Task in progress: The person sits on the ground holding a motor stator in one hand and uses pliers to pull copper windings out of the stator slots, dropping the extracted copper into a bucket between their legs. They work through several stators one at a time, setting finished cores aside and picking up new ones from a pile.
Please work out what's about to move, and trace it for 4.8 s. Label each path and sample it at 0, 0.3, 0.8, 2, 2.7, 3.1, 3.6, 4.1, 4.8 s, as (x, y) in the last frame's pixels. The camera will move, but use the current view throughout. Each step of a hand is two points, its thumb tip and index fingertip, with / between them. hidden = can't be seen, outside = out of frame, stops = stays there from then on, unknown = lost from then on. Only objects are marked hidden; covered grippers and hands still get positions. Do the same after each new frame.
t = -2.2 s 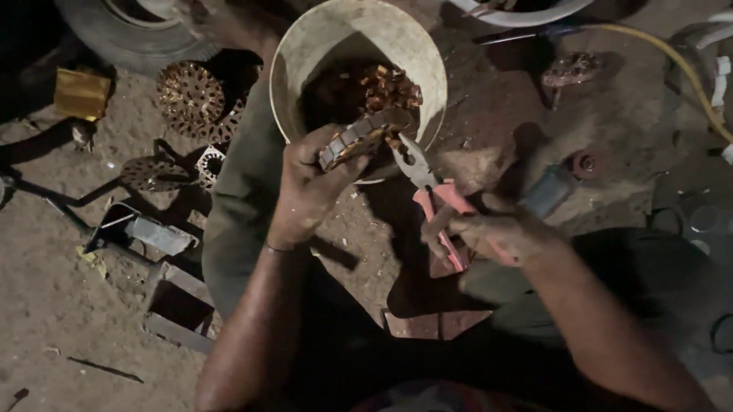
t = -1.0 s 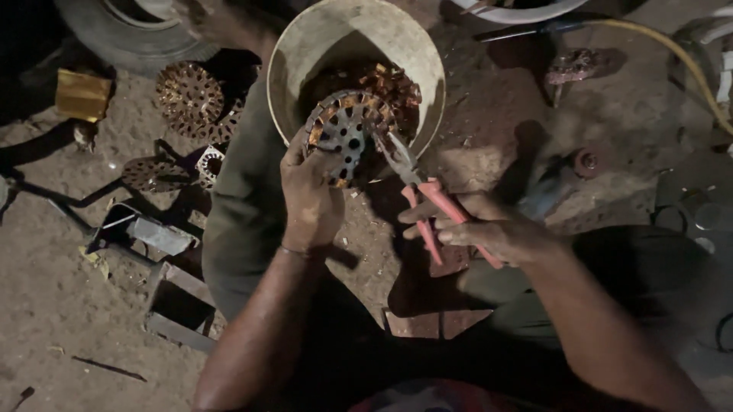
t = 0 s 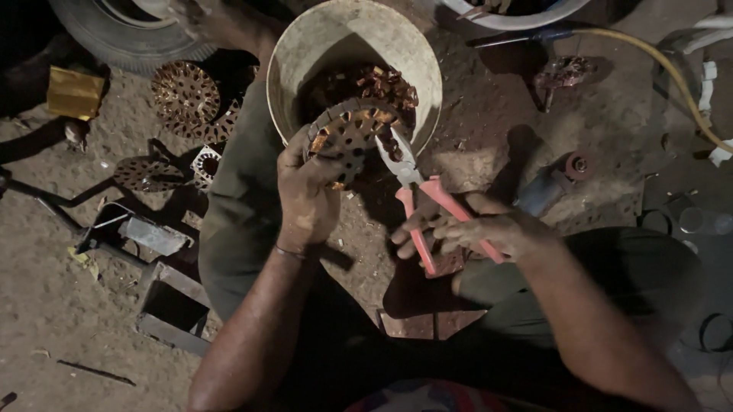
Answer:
round motor stator with copper windings: (352, 140) (356, 141) (357, 137) (357, 132) (340, 134) (347, 135) (356, 140) (371, 138) (365, 136)
pliers with pink-red handles: (417, 189) (421, 203) (416, 201) (417, 181) (422, 168) (413, 188) (419, 198) (423, 183) (426, 192)
left hand: (331, 166)/(334, 126) (339, 165)/(340, 135) (357, 155)/(355, 121) (362, 154)/(357, 133) (325, 136)/(325, 121) (334, 150)/(332, 120) (335, 161)/(340, 127) (352, 141)/(357, 116) (357, 160)/(354, 123)
right hand: (449, 224)/(408, 214) (454, 248)/(431, 262) (424, 255)/(424, 257) (438, 222)/(413, 213) (426, 213)/(430, 219) (438, 238)/(412, 221) (457, 238)/(421, 232) (429, 238)/(429, 231) (460, 225)/(415, 199)

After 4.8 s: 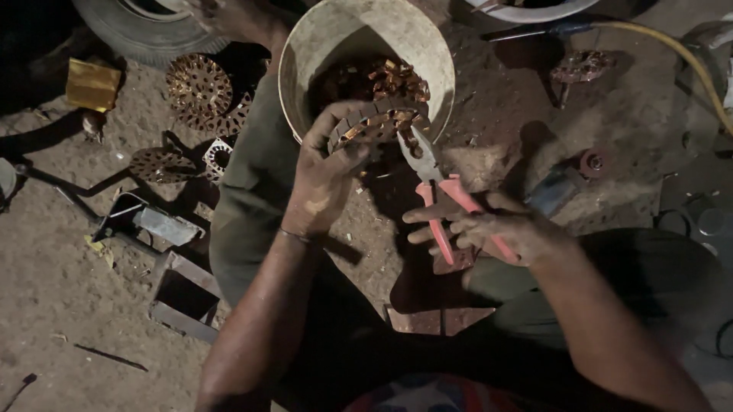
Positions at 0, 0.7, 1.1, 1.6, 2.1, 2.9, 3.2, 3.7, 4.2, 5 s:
round motor stator with copper windings: (376, 128) (376, 131) (384, 140) (370, 133) (374, 140) (375, 132) (353, 127) (405, 150) (428, 168) (437, 161)
pliers with pink-red handles: (436, 185) (425, 191) (429, 161) (420, 177) (442, 192) (445, 168) (434, 161) (456, 160) (492, 123) (497, 117)
left hand: (366, 152)/(364, 115) (376, 144)/(376, 118) (376, 137)/(378, 130) (366, 143)/(367, 125) (378, 158)/(377, 142) (357, 130)/(365, 114) (342, 159)/(344, 125) (379, 144)/(388, 139) (255, 26)/(229, 28) (276, 26)/(263, 33)
right hand: (470, 220)/(424, 193) (414, 239)/(420, 235) (440, 203)/(445, 187) (424, 219)/(416, 197) (472, 228)/(444, 208) (446, 216)/(440, 219) (444, 207)/(424, 168) (431, 177)/(429, 173) (475, 201)/(463, 178) (481, 193)/(463, 170)

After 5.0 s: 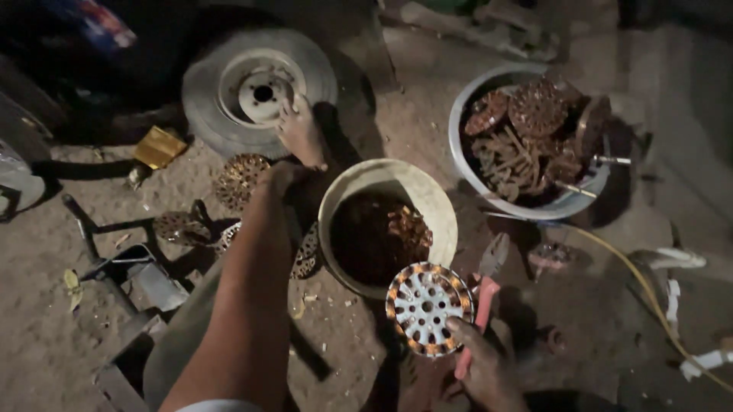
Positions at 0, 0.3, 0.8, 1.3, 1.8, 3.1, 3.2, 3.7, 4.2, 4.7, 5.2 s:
round motor stator with copper windings: (429, 308) (427, 307) (421, 309) (419, 306) (419, 309) (420, 313) (420, 314) (419, 313) (420, 314) (419, 314) (410, 299)
pliers with pink-red handles: (486, 286) (482, 284) (477, 285) (475, 285) (475, 286) (476, 290) (476, 291) (475, 291) (476, 293) (475, 293) (465, 278)
left hand: (328, 163)/(315, 162) (328, 169)/(312, 177) (326, 171)/(310, 182) (328, 172)/(314, 179) (329, 166)/(321, 172) (324, 170)/(311, 181) (327, 170)/(313, 181) (323, 171)/(316, 179) (324, 167)/(325, 166) (332, 171)/(318, 164) (317, 153)/(303, 154)
right hand: (462, 349)/(452, 324) (460, 352)/(450, 324) (454, 350)/(445, 324) (453, 349)/(439, 326) (453, 354)/(440, 326) (449, 366)/(439, 327) (451, 366)/(439, 328) (447, 352)/(437, 327) (450, 355)/(436, 328) (451, 358)/(437, 329) (433, 309)/(430, 289)

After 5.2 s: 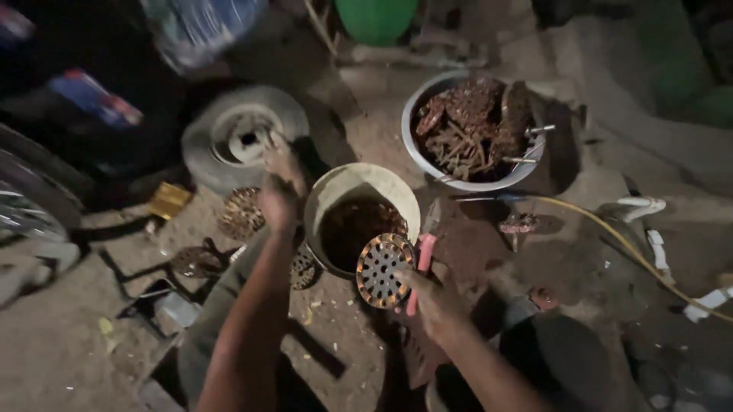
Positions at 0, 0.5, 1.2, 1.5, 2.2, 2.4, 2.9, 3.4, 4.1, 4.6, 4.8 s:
round motor stator with copper windings: (385, 270) (408, 237) (390, 255) (369, 239) (324, 220) (334, 218) (334, 223) (352, 221) (369, 231) (360, 220) (367, 219)
pliers with pink-red handles: (426, 243) (444, 216) (443, 222) (433, 197) (390, 230) (385, 245) (382, 269) (391, 270) (404, 247) (393, 258) (400, 258)
left hand: (293, 173)/(282, 177) (285, 231)/(280, 217) (371, 219)/(390, 213) (359, 223)/(369, 212) (315, 212)/(314, 196) (331, 212)/(332, 198) (334, 228)/(336, 219) (355, 228)/(356, 218) (362, 215)/(349, 193) (362, 224)/(354, 203) (362, 226)/(360, 209)
right hand: (403, 272)/(402, 260) (415, 235)/(424, 247) (417, 266)/(419, 212) (404, 233)/(414, 228) (390, 267)/(383, 262) (395, 289)/(381, 255) (405, 306)/(382, 288) (403, 301)/(396, 299) (418, 281)/(417, 269) (408, 280)/(396, 277) (392, 291)/(386, 292)

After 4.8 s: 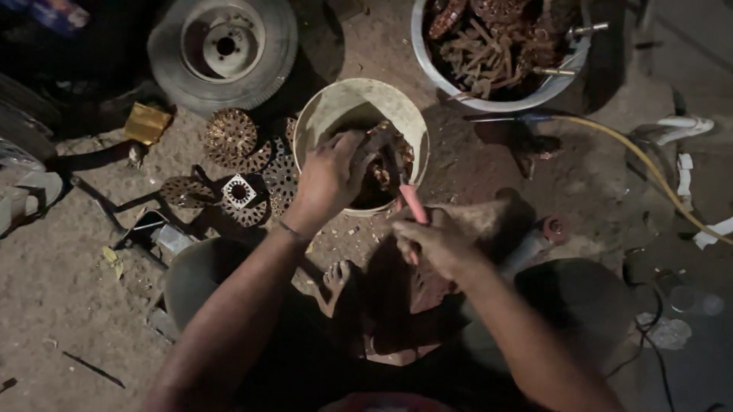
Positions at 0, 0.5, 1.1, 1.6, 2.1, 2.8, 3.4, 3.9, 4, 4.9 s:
round motor stator with copper windings: (369, 147) (361, 164) (339, 164) (351, 150) (357, 148) (365, 150) (359, 163) (346, 157) (353, 153) (359, 160)
pliers with pink-red handles: (407, 190) (400, 190) (407, 198) (403, 188) (394, 195) (396, 194) (397, 181) (390, 204) (390, 201) (392, 196)
left hand: (363, 155)/(360, 135) (354, 143)/(353, 132) (326, 156)/(322, 139) (340, 144)/(335, 123) (357, 149)/(354, 126) (369, 151)/(365, 119) (354, 150)/(341, 125) (347, 165)/(339, 136) (349, 166)/(343, 138) (335, 143)/(342, 130)
right hand: (397, 226)/(390, 226) (398, 240)/(381, 214) (410, 230)/(414, 229) (415, 227)/(411, 205) (424, 238)/(410, 213) (390, 233)/(395, 233) (406, 219)/(407, 202) (397, 235)/(391, 241) (382, 238)/(391, 244) (390, 242)/(393, 248)

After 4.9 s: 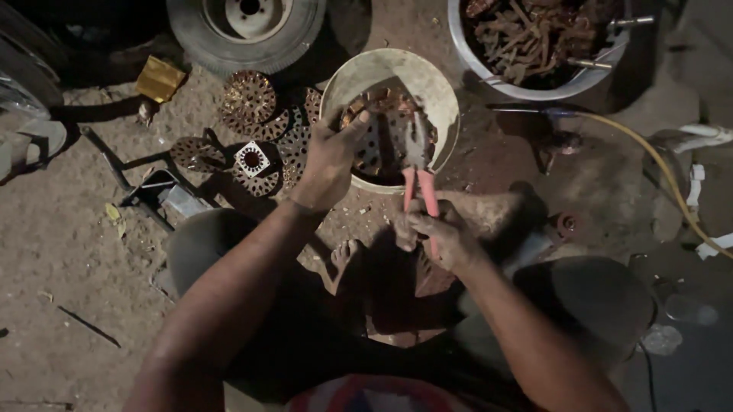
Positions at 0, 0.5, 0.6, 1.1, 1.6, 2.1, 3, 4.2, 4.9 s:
round motor stator with copper windings: (387, 133) (378, 134) (375, 131) (388, 132) (381, 149) (395, 128) (373, 132) (383, 141) (383, 142)
pliers with pink-red handles: (418, 173) (434, 175) (427, 176) (428, 182) (421, 170) (409, 166) (430, 167) (414, 166) (437, 172)
left hand: (366, 112)/(372, 100) (369, 119)/(364, 102) (373, 122)/(358, 103) (389, 142)/(383, 118) (376, 129)/(367, 118) (382, 116)/(384, 105) (367, 127)/(361, 106) (372, 117)/(371, 112) (374, 120)/(364, 111)
right hand: (412, 219)/(412, 226) (425, 211)/(439, 226) (423, 216)/(426, 218) (428, 213)/(426, 218) (426, 208)/(427, 189) (403, 208)/(403, 194) (429, 214)/(417, 195) (415, 198)/(421, 169) (433, 201)/(430, 191)

